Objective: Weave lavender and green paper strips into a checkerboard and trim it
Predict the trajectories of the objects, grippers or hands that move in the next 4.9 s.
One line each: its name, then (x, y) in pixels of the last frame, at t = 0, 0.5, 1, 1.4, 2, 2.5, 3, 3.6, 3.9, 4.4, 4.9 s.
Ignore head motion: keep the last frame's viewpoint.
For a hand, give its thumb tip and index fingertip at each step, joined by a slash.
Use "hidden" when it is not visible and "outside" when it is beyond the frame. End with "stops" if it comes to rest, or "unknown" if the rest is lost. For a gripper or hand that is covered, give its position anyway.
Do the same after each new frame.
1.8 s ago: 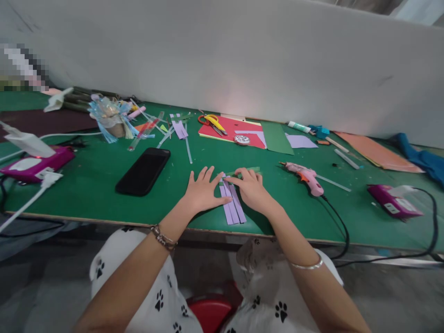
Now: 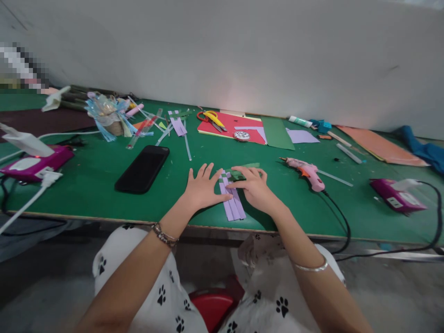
right hand: (247, 184)/(226, 189) (246, 185)/(225, 187) (239, 183)/(223, 183) (245, 187)/(225, 191) (242, 184)/(224, 188) (247, 189)/(228, 194) (234, 188)/(224, 187) (234, 184)/(232, 174) (232, 190)/(228, 181) (236, 188)/(229, 182) (247, 176)/(238, 175)

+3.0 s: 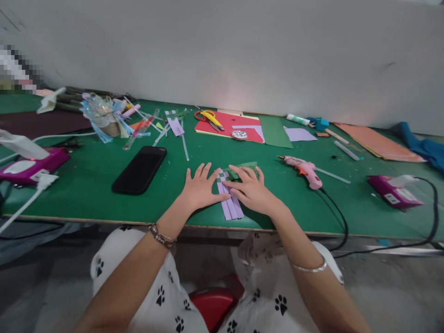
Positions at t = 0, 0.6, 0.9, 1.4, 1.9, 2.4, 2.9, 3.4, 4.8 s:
woven lavender and green paper strips: (228, 188) (228, 187) (229, 187) (227, 187) (232, 191) (232, 186) (233, 172) (247, 169) (249, 171)
right hand: (231, 187)/(222, 186) (232, 183)/(230, 173) (230, 189)/(225, 180) (233, 187)/(227, 181) (245, 175)/(236, 174) (254, 175)/(245, 174) (259, 165)/(256, 151) (263, 159)/(255, 168) (263, 160)/(255, 168)

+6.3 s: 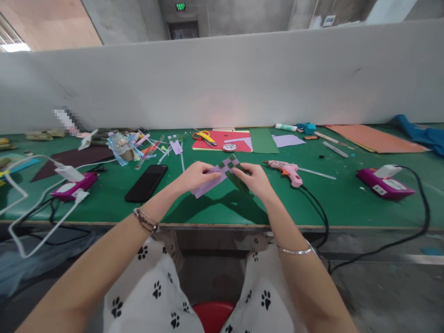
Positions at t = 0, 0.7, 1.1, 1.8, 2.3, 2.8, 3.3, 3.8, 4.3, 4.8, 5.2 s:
woven lavender and green paper strips: (223, 172) (222, 175) (222, 175) (221, 177) (220, 175) (219, 176) (219, 175) (216, 177) (215, 178) (209, 180) (208, 182)
left hand: (221, 175)/(216, 183) (224, 173)/(219, 180) (223, 174)/(218, 181) (227, 177)/(222, 185) (226, 173)/(220, 183) (221, 187)/(214, 189) (217, 184)/(212, 186) (220, 183)/(214, 185) (219, 180)/(215, 185) (210, 179)/(205, 184) (211, 180)/(207, 182)
right hand: (231, 169)/(235, 177) (231, 170)/(232, 180) (230, 171)/(233, 179) (230, 170)/(231, 179) (230, 174)/(232, 181) (229, 175)/(235, 182) (229, 182)/(230, 183) (226, 184)/(227, 186) (227, 185)/(228, 188) (235, 185)/(233, 183) (237, 178)/(232, 170)

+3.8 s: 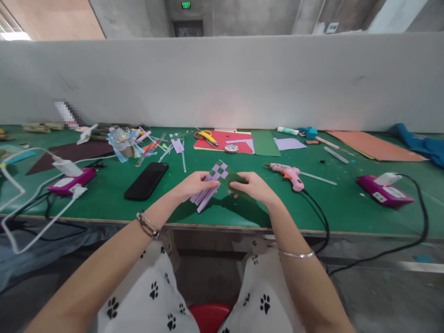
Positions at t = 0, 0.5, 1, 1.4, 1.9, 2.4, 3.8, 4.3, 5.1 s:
woven lavender and green paper strips: (219, 178) (218, 179) (211, 180) (210, 182) (211, 187) (214, 189) (215, 192) (217, 198) (217, 196)
left hand: (222, 184)/(216, 186) (222, 181)/(217, 186) (212, 180)/(207, 185) (214, 181)/(209, 182) (213, 180)/(209, 184) (211, 176)/(207, 178) (208, 179)/(208, 168) (216, 190)/(220, 186) (211, 181)/(210, 184)
right hand: (229, 185)/(229, 188) (229, 187)/(230, 189) (237, 187)/(235, 184) (239, 179)/(235, 172) (239, 175)/(237, 166) (242, 170)/(245, 158) (236, 169)/(236, 174) (223, 173)/(224, 174) (215, 183)/(220, 189)

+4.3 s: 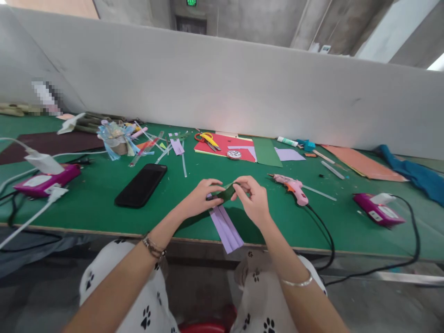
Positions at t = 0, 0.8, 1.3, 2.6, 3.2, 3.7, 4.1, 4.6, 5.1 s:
red and yellow handled scissors: (205, 141) (205, 141) (205, 141) (205, 141) (205, 141) (205, 141) (198, 145) (189, 151) (187, 156)
yellow utility knife: (210, 141) (210, 141) (210, 141) (210, 141) (210, 141) (216, 141) (220, 142) stops
left hand: (222, 200)/(225, 196) (218, 191)/(215, 194) (216, 188)/(213, 192) (217, 202)/(218, 207) (214, 204)/(217, 211) (213, 205)/(217, 211) (215, 203)/(218, 209) stops
right hand: (233, 185)/(234, 186) (222, 194)/(227, 200) (223, 192)/(228, 198) (231, 179)/(232, 182) (209, 144)/(207, 145) unknown

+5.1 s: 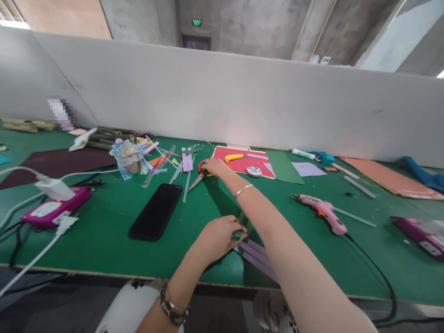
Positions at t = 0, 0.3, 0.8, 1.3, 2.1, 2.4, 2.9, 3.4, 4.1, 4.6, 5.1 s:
red and yellow handled scissors: (201, 174) (202, 178) (279, 180) (287, 253) (283, 254) (282, 253) (280, 251) (280, 251) (280, 252) (283, 252) (287, 247)
left hand: (241, 236)/(246, 239) (242, 234)/(246, 238) (239, 228)/(241, 234) (238, 226)/(239, 231) (238, 227)/(238, 231) (238, 227)/(238, 229) (237, 226)/(236, 229) (237, 226)/(235, 228) (237, 224)/(236, 228) (236, 219)/(236, 224) (211, 212)/(202, 230)
right hand: (207, 173)/(203, 173) (213, 176)/(203, 170) (278, 189)/(283, 192) (291, 265)/(302, 265) (285, 266)/(299, 263) (284, 264)/(297, 262) (281, 262)/(291, 257) (281, 263)/(291, 256) (279, 263)/(293, 260) (282, 263)/(296, 265) (289, 259)/(303, 266)

